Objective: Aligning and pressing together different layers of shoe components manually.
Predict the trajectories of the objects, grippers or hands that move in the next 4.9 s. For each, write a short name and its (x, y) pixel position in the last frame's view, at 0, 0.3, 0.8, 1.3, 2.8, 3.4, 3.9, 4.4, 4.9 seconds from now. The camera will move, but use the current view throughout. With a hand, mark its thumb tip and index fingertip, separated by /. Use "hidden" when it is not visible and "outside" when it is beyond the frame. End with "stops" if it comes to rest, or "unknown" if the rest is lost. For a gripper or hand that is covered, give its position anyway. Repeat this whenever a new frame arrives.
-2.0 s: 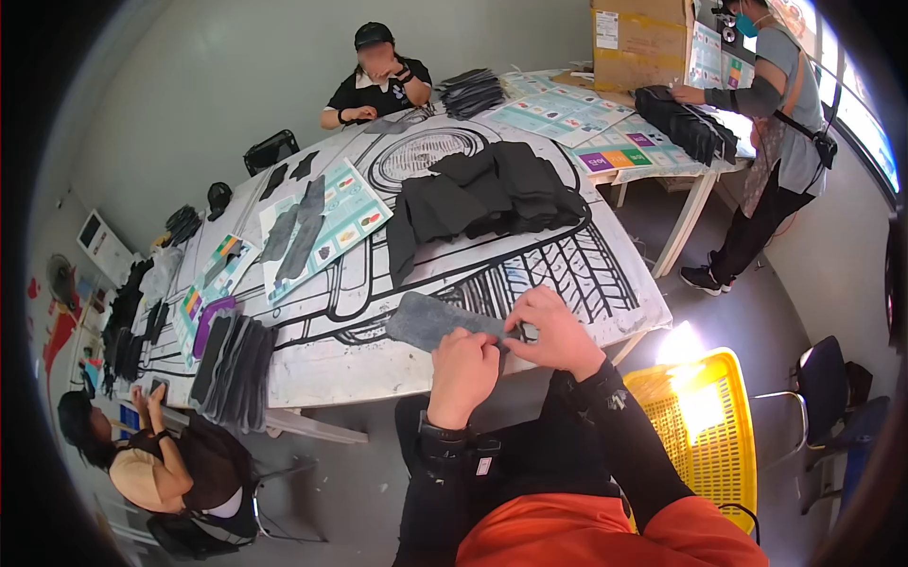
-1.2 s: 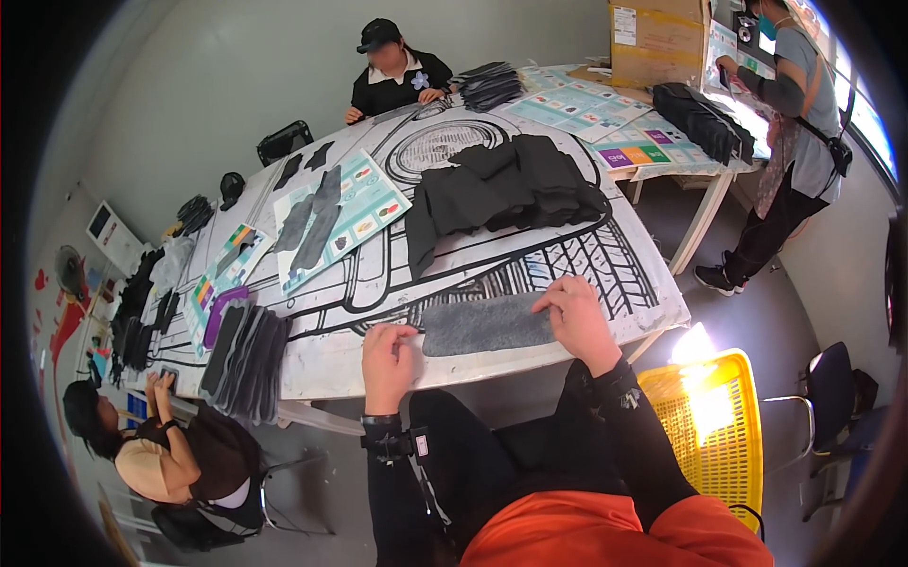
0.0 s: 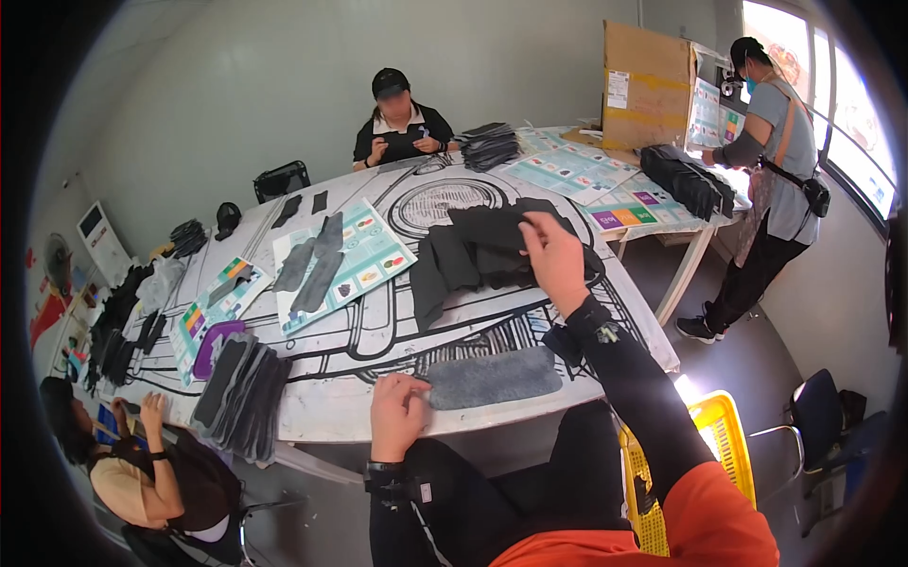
black fabric piece: (497, 230) (502, 312) (495, 395) (487, 384) (489, 388) stops
left hand: (414, 397)/(424, 387) (396, 384)/(395, 369) (438, 414)/(429, 421) (433, 407)/(420, 412) (440, 417)/(425, 418) (441, 415)/(425, 419) stops
right hand: (523, 227)/(525, 217) (553, 303)/(550, 296) (554, 389)/(554, 372) (543, 383)/(541, 372) (548, 383)/(548, 368) (548, 383)/(549, 368) (551, 383)/(551, 369) stops

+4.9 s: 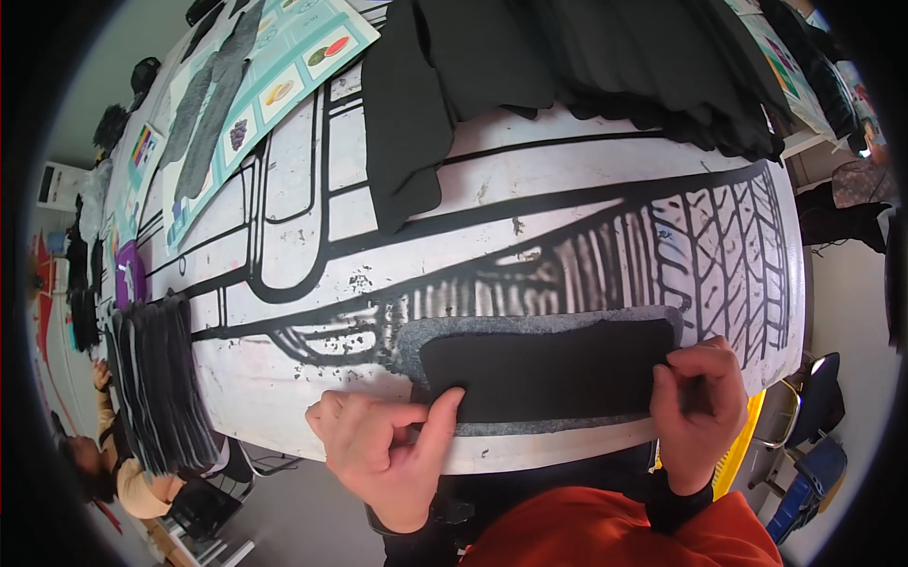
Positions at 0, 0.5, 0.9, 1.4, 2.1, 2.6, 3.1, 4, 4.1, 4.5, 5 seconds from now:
black fabric piece: (548, 373) (547, 373) (546, 370) (545, 370) (556, 360) (557, 360) (559, 359) (549, 385) stops
left hand: (450, 395)/(421, 422) (451, 395)/(422, 424) (450, 392)/(419, 423) (448, 395)/(417, 421) (581, 429)/(582, 414) (619, 409)/(630, 402) (620, 410)/(632, 404) (565, 420)/(555, 369) (565, 419)/(554, 369) (565, 393)/(549, 343) (571, 401)/(555, 352)
right hand: (658, 369)/(674, 362) (660, 369)/(674, 361) (654, 369)/(672, 360) (652, 368)/(669, 359) (645, 364)/(675, 338) (678, 380)/(694, 350) (688, 363)/(690, 350) (594, 453)/(622, 402) (598, 467)/(634, 422) unknown

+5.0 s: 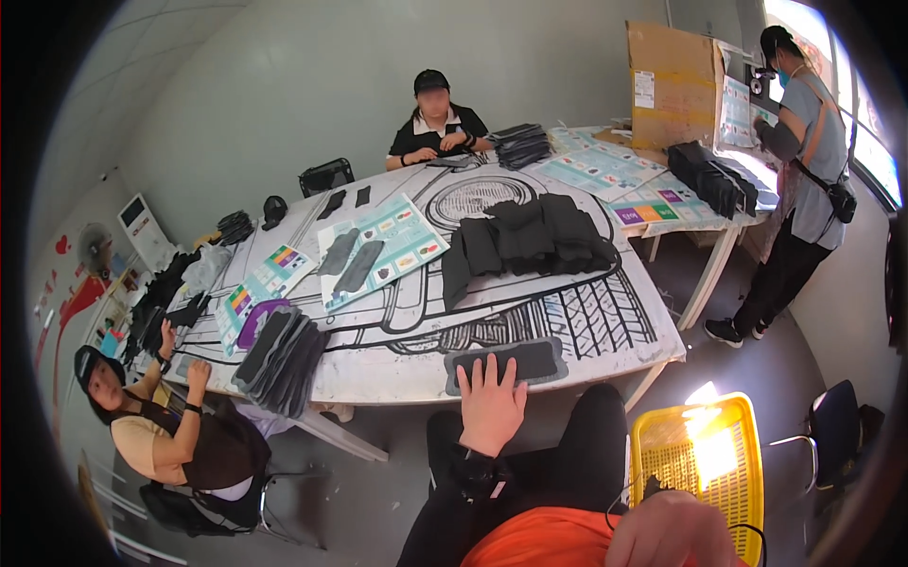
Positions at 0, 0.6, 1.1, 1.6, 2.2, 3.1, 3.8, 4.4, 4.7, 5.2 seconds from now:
gray fabric piece: (506, 364) (506, 364) (506, 364) (506, 364) (506, 364) (506, 364) (501, 379) (494, 394) (422, 362) (249, 311)
black fabric piece: (506, 363) (506, 363) (506, 363) (506, 363) (506, 363) (506, 363) (502, 378) (494, 392) (421, 362) (249, 310)
left hand: (522, 384)/(510, 357) (524, 391)/(504, 358) (524, 398)/(504, 360) (554, 453)/(541, 473) (525, 413)/(523, 405) (504, 397)/(481, 359) (495, 408)/(465, 382) (454, 407)/(458, 405) (399, 387)/(392, 377) (228, 340)/(224, 337)
right hand: outside (543, 372)/(537, 348) (533, 413)/(543, 347) (733, 508)/(722, 492) (622, 470)/(608, 405) (529, 391)/(536, 357) (544, 391)/(535, 369) (538, 395)/(527, 379) (537, 363)/(529, 344) (549, 341)/(544, 336)

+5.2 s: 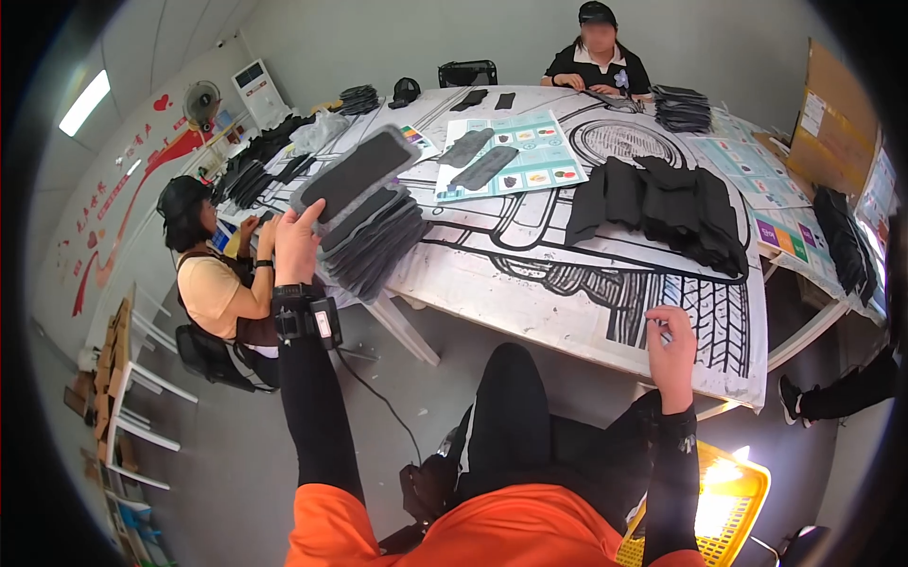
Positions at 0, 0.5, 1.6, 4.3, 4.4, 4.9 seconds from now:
gray fabric piece: (356, 176) (371, 209) (352, 215) stops
black fabric piece: (356, 174) (371, 208) (353, 213) stops
left hand: (323, 200)/(319, 195) (330, 227)/(297, 223) (551, 277)/(554, 279) (544, 275)/(542, 280) (540, 279)/(538, 284) (535, 276)/(534, 282)
right hand: (655, 325)/(653, 316) (656, 323)/(658, 301) (689, 316)/(688, 325) unknown

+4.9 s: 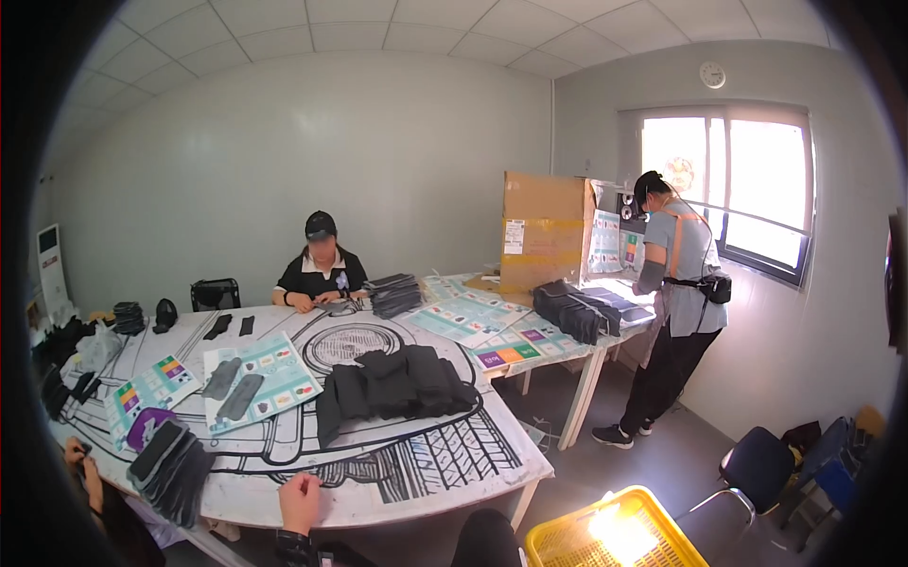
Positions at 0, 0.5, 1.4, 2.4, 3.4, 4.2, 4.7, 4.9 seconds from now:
right hand: outside (426, 463)/(427, 460) (428, 465)/(428, 464) (424, 467)/(424, 464) (437, 460)/(437, 454) outside/(342, 566) (428, 476)/(425, 478) (427, 486)/(428, 484)

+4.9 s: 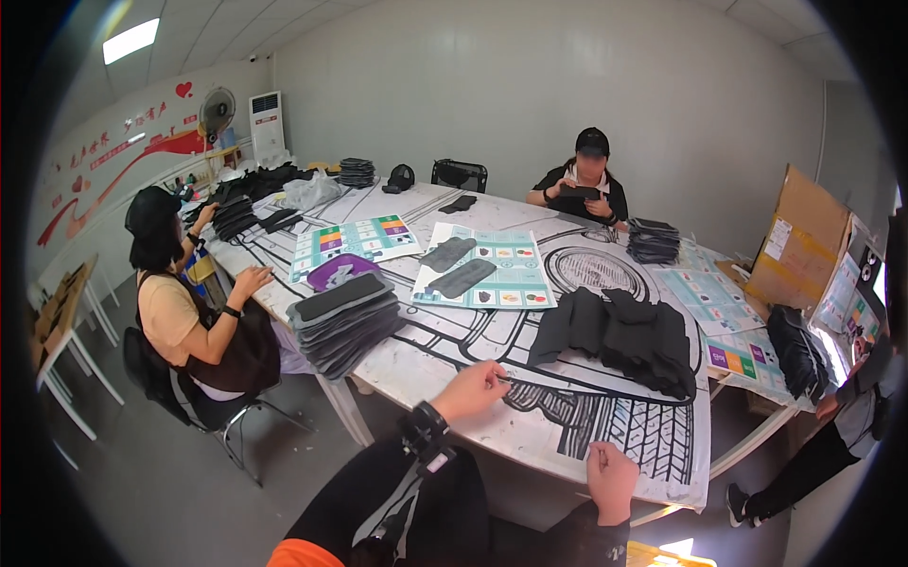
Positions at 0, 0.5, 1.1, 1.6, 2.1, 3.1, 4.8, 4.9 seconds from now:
gray fabric piece: (461, 278) (467, 276) (470, 289) (472, 289) (483, 319) (551, 413) (543, 427) (540, 424)
left hand: (507, 386)/(502, 378) (455, 305)/(443, 289) (466, 316)/(455, 309) (465, 305)/(461, 305) (478, 341)/(471, 339) (569, 443)/(575, 449) (478, 386)/(485, 387) (477, 385)/(484, 385)
right hand: (594, 450)/(595, 448) (593, 454)/(594, 453) (594, 455)/(595, 455) (594, 453)/(593, 452) (593, 454)/(593, 454) (580, 456)/(587, 458) (643, 446)/(696, 408) (647, 449)/(702, 413)

